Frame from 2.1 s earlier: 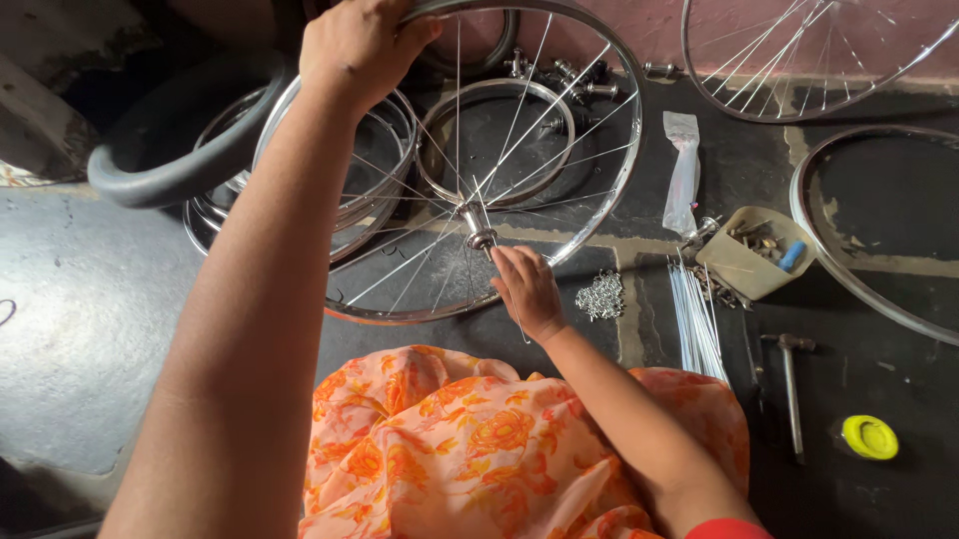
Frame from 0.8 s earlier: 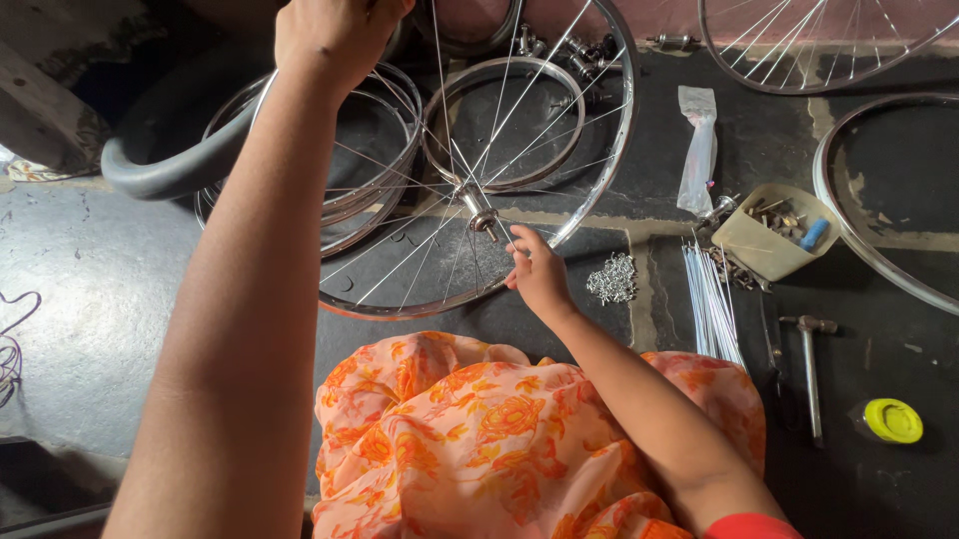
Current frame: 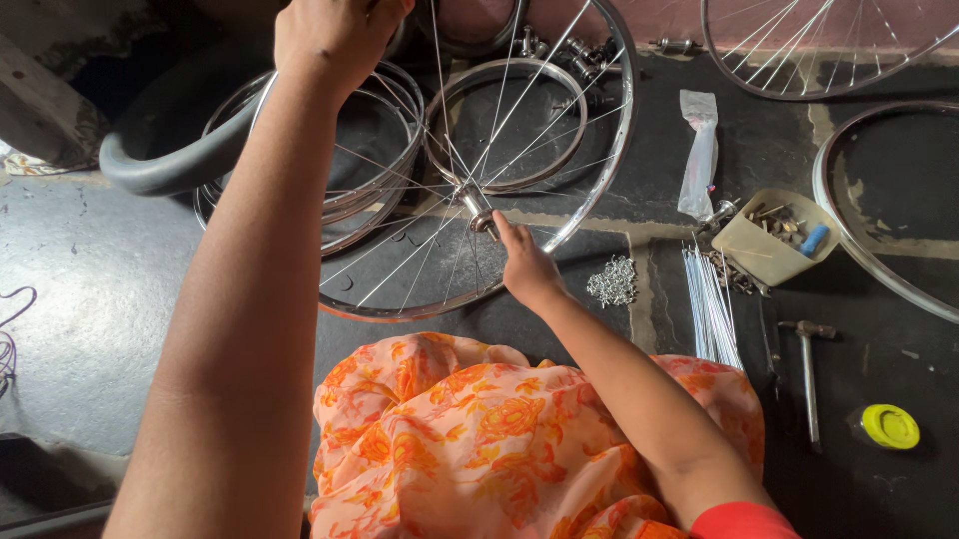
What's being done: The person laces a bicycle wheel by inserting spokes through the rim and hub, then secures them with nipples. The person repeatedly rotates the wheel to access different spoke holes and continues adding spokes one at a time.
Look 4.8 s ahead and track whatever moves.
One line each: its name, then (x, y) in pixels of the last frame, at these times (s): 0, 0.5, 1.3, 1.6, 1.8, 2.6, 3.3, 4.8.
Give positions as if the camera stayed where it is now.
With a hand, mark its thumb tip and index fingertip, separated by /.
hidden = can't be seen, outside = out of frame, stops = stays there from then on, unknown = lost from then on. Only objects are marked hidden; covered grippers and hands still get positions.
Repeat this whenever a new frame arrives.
partly laced silver bicycle wheel: (442, 153) (441, 146) (471, 167) (487, 180) (492, 179) (480, 197) (451, 180) (438, 173)
thin silver spoke: (469, 180) (498, 224) (475, 160) (489, 163) (495, 168) (471, 185) (442, 162) (430, 151)
left hand: outside/(395, 2) outside (435, 34)/outside (471, 63)/(461, 9) (470, 87)/(450, 25) (478, 154)/(477, 163) (418, 98)/(419, 119) (317, 65)/(370, 52)
right hand: (517, 256)/(500, 207) (513, 278)/(519, 262) (489, 228)/(517, 216) (509, 236)/(523, 226) (531, 234)/(544, 223) (528, 244)/(527, 199) (514, 233)/(534, 205) (522, 199)/(514, 199)

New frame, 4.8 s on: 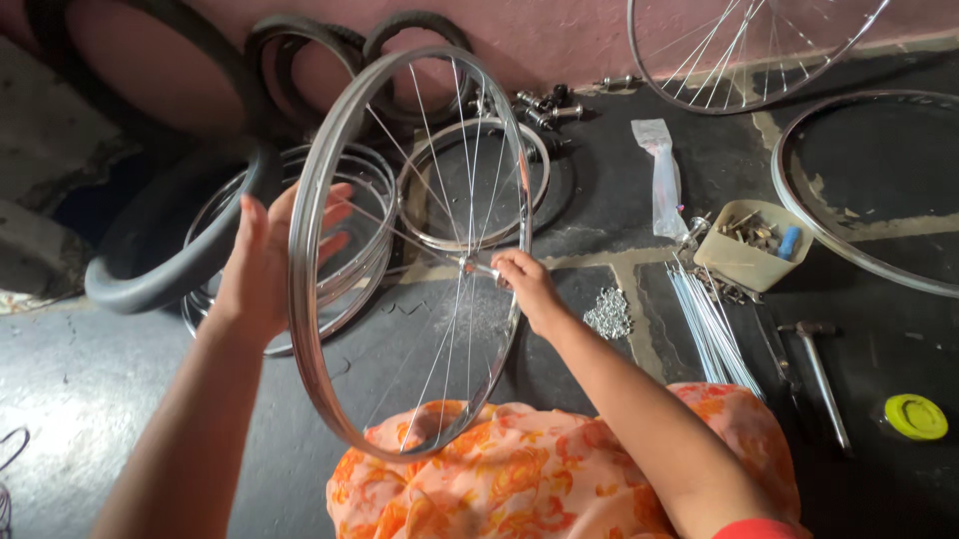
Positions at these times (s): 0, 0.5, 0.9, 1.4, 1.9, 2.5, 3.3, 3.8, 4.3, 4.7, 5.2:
partly laced silver bicycle wheel: (414, 255) (440, 240) (507, 212) (516, 217) (512, 220) (511, 224) (497, 246) (486, 242) (480, 237) (472, 239) (473, 240)
thin silver spoke: (402, 235) hidden hidden hidden hidden (546, 210) (517, 205) (499, 202) (542, 209) (498, 207) (505, 214)
left hand: (274, 210)/(326, 175) (355, 209)/(328, 138) (401, 154)/(405, 96) (428, 147)/(437, 97) (425, 131)/(436, 95) (439, 140)/(449, 80) (484, 135)/(471, 75) (473, 126)/(456, 75) (458, 122)/(438, 83) (480, 179)/(437, 80) (460, 175)/(440, 87)
right hand: (498, 264)/(491, 265) (514, 292)/(511, 278) (518, 301)/(512, 298) (511, 314)/(517, 308) (518, 285)/(511, 290) (527, 268)/(520, 263) (517, 260)/(514, 257) (501, 262)/(502, 259) (512, 247)/(521, 238) (498, 242)/(498, 225) (481, 261)/(490, 257)

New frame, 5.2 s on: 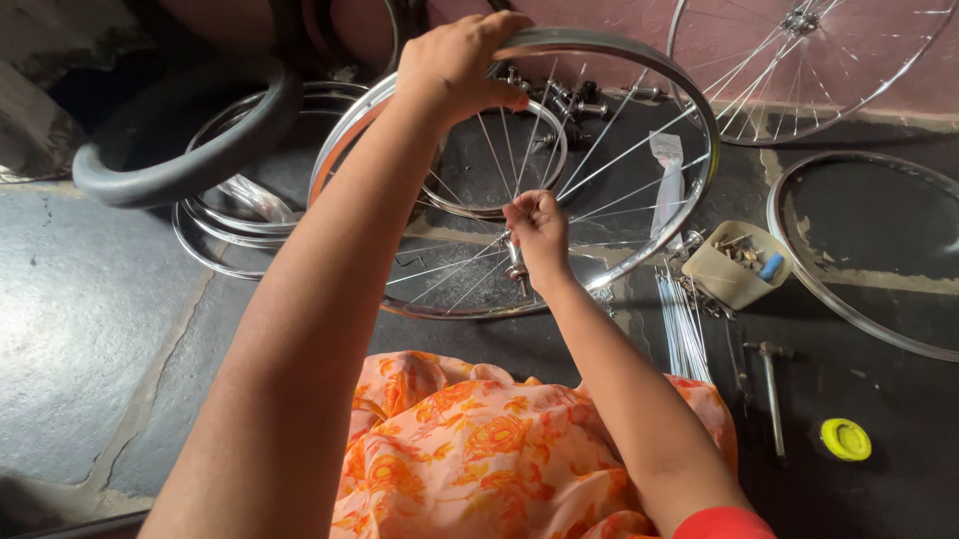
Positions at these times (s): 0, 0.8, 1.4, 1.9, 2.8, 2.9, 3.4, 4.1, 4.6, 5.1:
partly laced silver bicycle wheel: (514, 175) (514, 174) (513, 177) (521, 182) (516, 198) (512, 197) (510, 198) (504, 198) (495, 203) (478, 207)
thin silver spoke: (541, 165) (522, 151) (509, 155) (503, 154) (547, 167) (544, 167) (533, 176) (532, 191) (515, 162) (483, 166)
left hand: (519, 109)/(522, 17) (535, 38)/(525, 16) (519, 39)/(511, 27) (501, 37)/(502, 71) (508, 50)/(512, 86) (503, 50)/(500, 91) (506, 49)/(505, 91) (491, 48)/(500, 82) (486, 54)/(507, 98) (430, 81)/(460, 110)
right hand: (509, 205)/(517, 204) (523, 195)/(527, 195) (516, 198)/(517, 199) (514, 204)/(516, 205) (536, 214)/(526, 215) (535, 213)/(524, 216) (540, 218)/(529, 222) (542, 241)/(536, 231) (526, 221)/(523, 214) (512, 211)/(503, 204)

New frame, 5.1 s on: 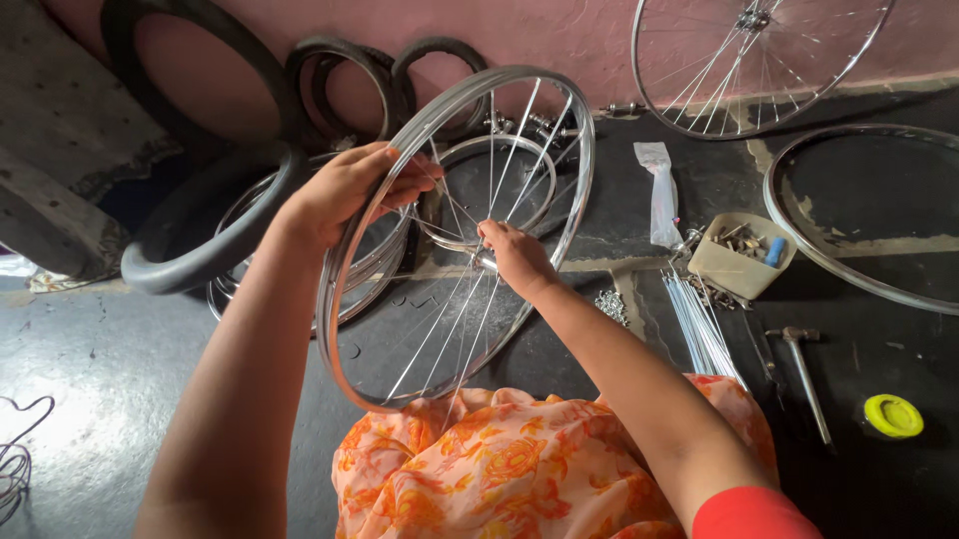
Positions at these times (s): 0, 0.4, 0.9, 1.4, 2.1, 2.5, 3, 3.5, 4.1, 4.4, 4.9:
partly laced silver bicycle wheel: (457, 240) (465, 226) (476, 199) (482, 180) (488, 190) (517, 219) (532, 243) (538, 244) (529, 253) (520, 261) (529, 258)
thin silver spoke: (456, 204) (453, 213) (464, 186) (475, 168) hidden hidden hidden hidden hidden hidden hidden
small silver spoke nipple: hidden hidden hidden (597, 326) (576, 331) hidden hidden hidden (581, 267) (560, 266) (581, 264)
left hand: (392, 143)/(422, 161) (393, 157)/(420, 173) (407, 140)/(428, 156) (417, 123)/(437, 136) (463, 137)/(487, 147) (542, 189)/(560, 196) (588, 266)/(599, 264) (573, 272)/(579, 274) (571, 268)/(581, 265) (567, 273)/(579, 265) (587, 269)/(596, 267)
right hand: (493, 238)/(485, 234) (499, 234)/(487, 229) (622, 290)/(618, 287) (593, 324)/(596, 323) (584, 311)/(578, 318) (565, 369)/(562, 361) (578, 441)/(576, 429) (598, 427)/(595, 418) (588, 278)/(582, 265) (572, 278)/(564, 267) (585, 268)/(591, 270)

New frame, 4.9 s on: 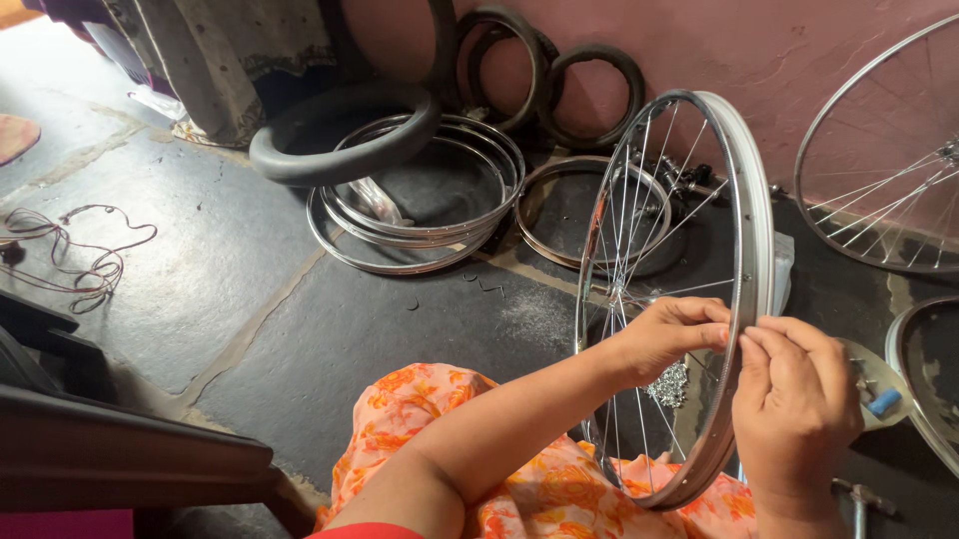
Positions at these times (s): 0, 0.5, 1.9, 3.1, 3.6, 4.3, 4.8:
partly laced silver bicycle wheel: (674, 299) (675, 298) (672, 301) (674, 300) (672, 299) (643, 253) (661, 263)
left hand: (725, 335)/(734, 338) (726, 336)/(735, 339) (719, 329)/(736, 336) (715, 344)/(734, 347) (720, 339)/(738, 345) (589, 292)/(614, 242) (569, 334)/(604, 285)
right hand: (749, 337)/(757, 342) (752, 347)/(746, 340) (687, 466)/(731, 435) (678, 476)/(720, 444) (675, 477)/(716, 445) (650, 387)/(651, 363) (764, 480)/(789, 484)

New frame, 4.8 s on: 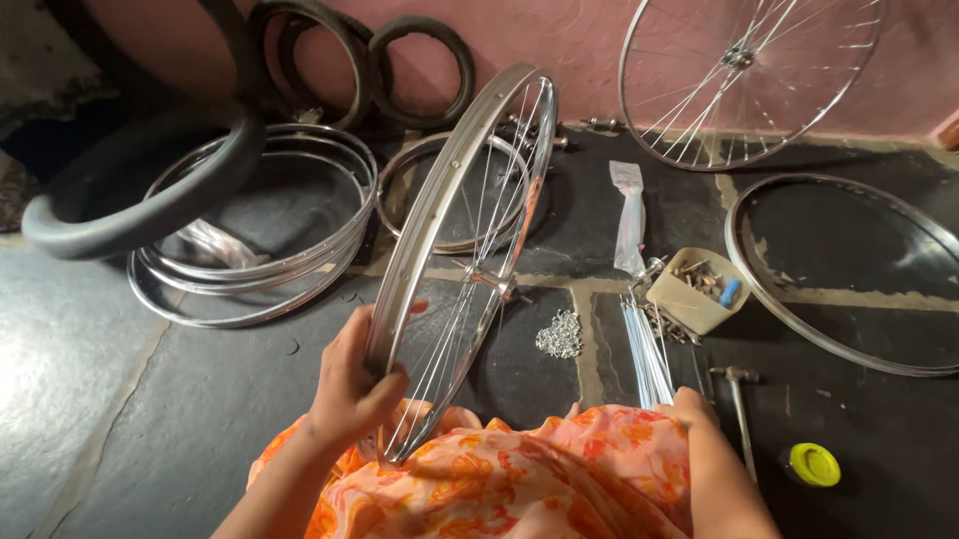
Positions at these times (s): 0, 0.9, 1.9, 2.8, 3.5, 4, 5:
partly laced silver bicycle wheel: (462, 264) (429, 242) (411, 226) (435, 238) (456, 255) (442, 268) (408, 261)
thin silver spoke: hidden (638, 309) (532, 309) (524, 297) (470, 258) (447, 267) (419, 257)
left hand: (388, 372)/(409, 307) (349, 249)/(335, 199) (294, 238)/(288, 182) (320, 262)/(318, 213) (381, 331)/(361, 271) (410, 245)/(418, 246) (417, 233)/(419, 229)
right hand: (650, 405)/(671, 399) (676, 385)/(675, 383) (584, 364)/(572, 342) (570, 325)/(564, 319) (502, 298)/(514, 278) (481, 305)/(498, 279) (468, 302)/(488, 271)

